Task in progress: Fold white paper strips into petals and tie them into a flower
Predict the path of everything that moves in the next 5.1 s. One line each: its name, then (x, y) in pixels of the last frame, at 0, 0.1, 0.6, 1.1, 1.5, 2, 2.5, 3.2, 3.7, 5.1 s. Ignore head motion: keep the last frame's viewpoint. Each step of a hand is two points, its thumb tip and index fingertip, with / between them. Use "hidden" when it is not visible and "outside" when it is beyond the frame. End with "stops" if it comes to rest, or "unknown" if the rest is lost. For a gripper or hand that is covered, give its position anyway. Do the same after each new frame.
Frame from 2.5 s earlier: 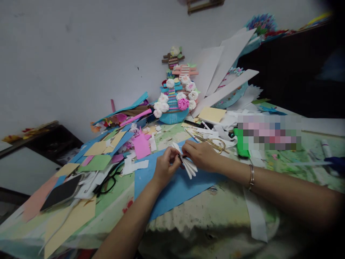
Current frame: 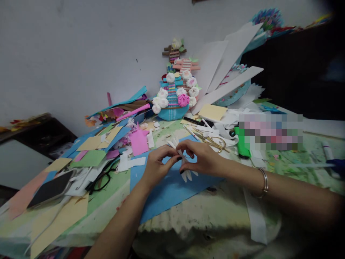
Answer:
white folded paper petal bundle: (183, 161) (183, 161) (178, 161) (179, 160) (182, 165) (178, 169) stops
white string: hidden hidden (171, 142) (170, 145) (168, 148) (167, 149) (167, 147) (170, 148) (170, 148) (166, 147)
left hand: (181, 157)/(179, 158) (179, 155)/(178, 157) (178, 152)/(175, 155) (177, 152)/(175, 154) (183, 158)/(179, 160) (176, 163)/(174, 166) (175, 165)/(174, 168) (176, 169)/(175, 170) (175, 169)/(174, 171) (174, 166)/(173, 169)
right hand: (179, 170)/(179, 153) (179, 170)/(178, 152) (185, 159)/(175, 150) (182, 162)/(175, 150) (186, 159)/(184, 155) (186, 162)/(180, 164) (187, 164)/(183, 165) (186, 164)/(183, 167) (186, 165)/(182, 168) (186, 161)/(182, 165)

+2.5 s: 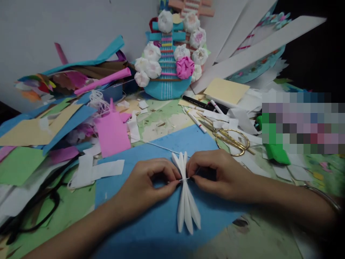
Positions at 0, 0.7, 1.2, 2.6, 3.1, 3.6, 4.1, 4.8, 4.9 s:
white folded paper petal bundle: (185, 192) (187, 197) (188, 199) (186, 193) (187, 184) (192, 188) (192, 204) (188, 209) (191, 211)
white string: (163, 147) (167, 148) (168, 149) (161, 148) (174, 138) (171, 146) (171, 153) stops
left hand: (178, 181)/(177, 189) (180, 189)/(180, 194) (179, 190)/(178, 196) (178, 185)/(176, 191) (174, 175)/(179, 180) (177, 183)/(180, 189) (175, 188)/(176, 192) (169, 189)/(175, 196) (170, 188)/(176, 196)
right hand: (198, 178)/(191, 181) (199, 183)/(195, 192) (199, 184)/(192, 190) (197, 176)/(191, 183) (195, 168)/(188, 167) (193, 167)/(191, 170) (185, 181)/(182, 168) (184, 188)/(181, 170) (184, 189)/(178, 171)

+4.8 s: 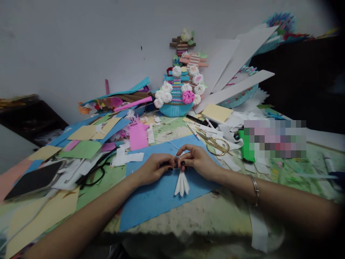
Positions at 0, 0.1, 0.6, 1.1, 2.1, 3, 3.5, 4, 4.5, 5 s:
white folded paper petal bundle: (182, 178) (183, 179) (181, 177) (184, 168) (187, 167) (181, 172) (185, 163) (182, 163) (184, 164) (180, 162)
white string: (174, 145) (174, 144) (172, 145) (167, 147) (166, 150) (160, 148) (158, 149) stops
left hand: (172, 167)/(175, 171) (172, 166)/(175, 170) (177, 163)/(176, 167) (179, 160)/(176, 163) (181, 167)/(181, 170) (181, 162)/(177, 162) (170, 166)/(175, 165) (166, 165)/(171, 170) (171, 169)/(172, 177) (173, 169)/(173, 172)
right hand: (180, 164)/(179, 156) (180, 165)/(177, 156) (178, 162)/(179, 155) (181, 161)/(179, 153) (183, 154)/(187, 157) (179, 163)/(179, 167) (187, 157)/(187, 158) (185, 156)/(186, 156) (185, 155)/(186, 156) (183, 155)/(180, 154)

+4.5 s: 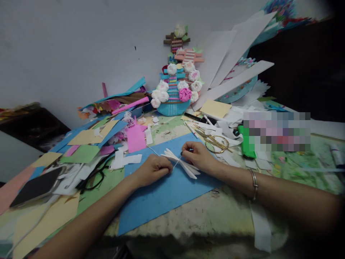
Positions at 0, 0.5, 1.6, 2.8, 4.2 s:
white folded paper petal bundle: (182, 163) (177, 162) (169, 172) (175, 175) (171, 170)
white string: (154, 151) (153, 150) (169, 161) (171, 159) (167, 159)
left hand: (168, 169)/(170, 177) (170, 170)/(170, 172) (169, 156)/(170, 161) (169, 157)/(168, 164) (165, 156)/(163, 161)
right hand: (183, 154)/(184, 156) (180, 155)/(177, 154) (175, 167)/(172, 162) (173, 161)/(176, 163) (201, 136)/(200, 137)

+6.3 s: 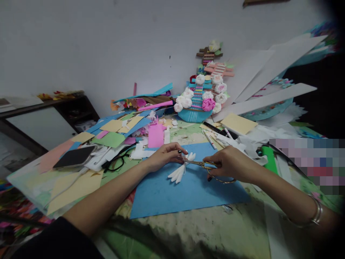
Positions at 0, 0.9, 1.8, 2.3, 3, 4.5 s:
white folded paper petal bundle: (182, 168) (181, 168) (183, 167) (183, 167) (183, 167) (183, 153)
gold-handled scissors: (208, 166) (207, 163) (216, 150) (221, 146) (225, 145) (217, 167)
white string: (183, 157) (183, 155) (155, 119) (153, 117) stops
left hand: (184, 152)/(185, 153) (180, 149)/(181, 151) (163, 139)/(169, 131) (143, 129)/(142, 125) (176, 150)/(170, 153) (194, 155)/(193, 155)
right hand: (207, 176)/(204, 166) (206, 171)/(205, 165) (211, 155)/(214, 152) (214, 150)/(218, 148) (217, 148)/(221, 146) (213, 174)/(217, 164)

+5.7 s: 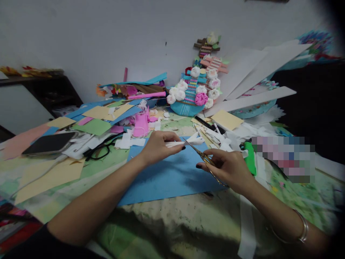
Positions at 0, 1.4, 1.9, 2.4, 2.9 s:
white folded paper petal bundle: (174, 144) (185, 141) (188, 143) (189, 144) (194, 154)
gold-handled scissors: (205, 158) (213, 155) (212, 163) (221, 155) (210, 151)
left hand: (184, 146)/(181, 147) (186, 148)/(185, 146) (186, 150)/(184, 151) (186, 150)/(185, 152) (189, 156)/(192, 155)
right hand: (197, 165)/(202, 159) (213, 161)/(206, 165) (214, 167)/(205, 173) (214, 158)/(210, 161) (217, 150)/(213, 148)

